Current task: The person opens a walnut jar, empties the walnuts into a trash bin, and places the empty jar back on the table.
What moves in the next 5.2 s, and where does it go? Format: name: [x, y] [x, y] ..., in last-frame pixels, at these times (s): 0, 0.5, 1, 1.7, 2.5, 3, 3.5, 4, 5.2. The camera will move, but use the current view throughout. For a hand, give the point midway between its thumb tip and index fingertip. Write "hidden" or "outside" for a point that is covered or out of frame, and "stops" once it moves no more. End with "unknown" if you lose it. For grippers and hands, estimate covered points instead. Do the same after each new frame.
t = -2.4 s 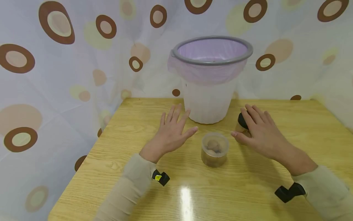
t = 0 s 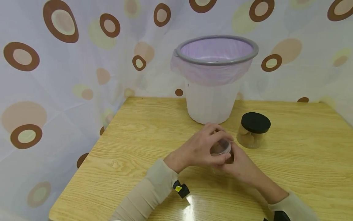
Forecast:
clear plastic jar: [224, 153] [225, 153] [227, 157] [230, 157] [229, 153] [231, 148] [229, 144] [227, 139] [224, 144]
clear round lid: [220, 146] [220, 145] [221, 151] [222, 151] [221, 147] [222, 143] [219, 141] [219, 138] [213, 144]
bunch of walnuts: [222, 151] [224, 153] [228, 156] [230, 157] [229, 154] [231, 148] [226, 144] [222, 140] [220, 144]
left hand: [232, 147] [229, 142] [235, 150] [235, 147] [232, 139] [233, 142] [227, 142] [227, 137] [221, 143]
right hand: [217, 150] [217, 145] [221, 152] [222, 155] [220, 147] [222, 145] [223, 141] [226, 140] [222, 142]

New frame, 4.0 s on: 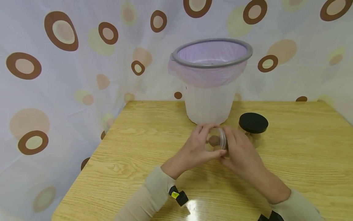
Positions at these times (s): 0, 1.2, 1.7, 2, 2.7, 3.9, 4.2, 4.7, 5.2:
clear round lid: [216, 139] [210, 145] [210, 146] [210, 142] [211, 141] [211, 145] [210, 141] [210, 145] [190, 137]
left hand: [224, 139] [217, 144] [218, 144] [218, 140] [220, 138] [220, 143] [218, 139] [218, 144] [200, 135]

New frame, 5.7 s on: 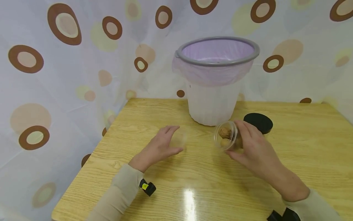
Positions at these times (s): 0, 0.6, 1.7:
clear plastic jar: [229, 136] [232, 131] [244, 113]
clear round lid: [177, 141] [168, 143] [166, 143]
bunch of walnuts: [226, 136] [229, 132] [243, 115]
left hand: [185, 136] [177, 140] [180, 98]
right hand: [232, 136] [234, 132] [244, 115]

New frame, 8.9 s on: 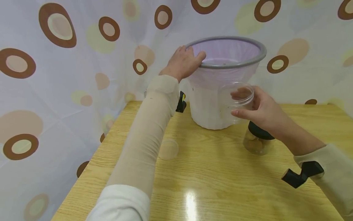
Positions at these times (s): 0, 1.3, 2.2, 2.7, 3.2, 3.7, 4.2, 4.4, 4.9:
clear plastic jar: [236, 103] [215, 145] [218, 146] [221, 149] stops
left hand: [201, 53] [200, 55] [201, 50] [205, 51] [206, 61] [224, 68] [254, 80] [264, 90] [280, 114]
right hand: [235, 102] [215, 139] [217, 142] [228, 134] [242, 125] [265, 115] [288, 117] [293, 121] [293, 128]

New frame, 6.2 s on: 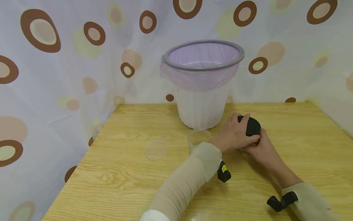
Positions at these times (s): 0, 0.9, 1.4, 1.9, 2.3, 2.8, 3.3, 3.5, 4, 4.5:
black-lidded walnut jar: [248, 139] [248, 137] [249, 135] [247, 130] [241, 130] [230, 130] [226, 129] [223, 128] [222, 126] [218, 128]
black round lid: [250, 126] [249, 126] [248, 123] [242, 121] [232, 123] [220, 125] [215, 124] [214, 122] [213, 121] [211, 121]
left hand: [255, 124] [256, 123] [256, 122] [252, 122] [242, 122] [229, 122] [222, 117] [221, 114] [218, 114] [215, 113]
right hand: [245, 132] [243, 129] [242, 128] [237, 127] [232, 128] [226, 125] [221, 125] stops

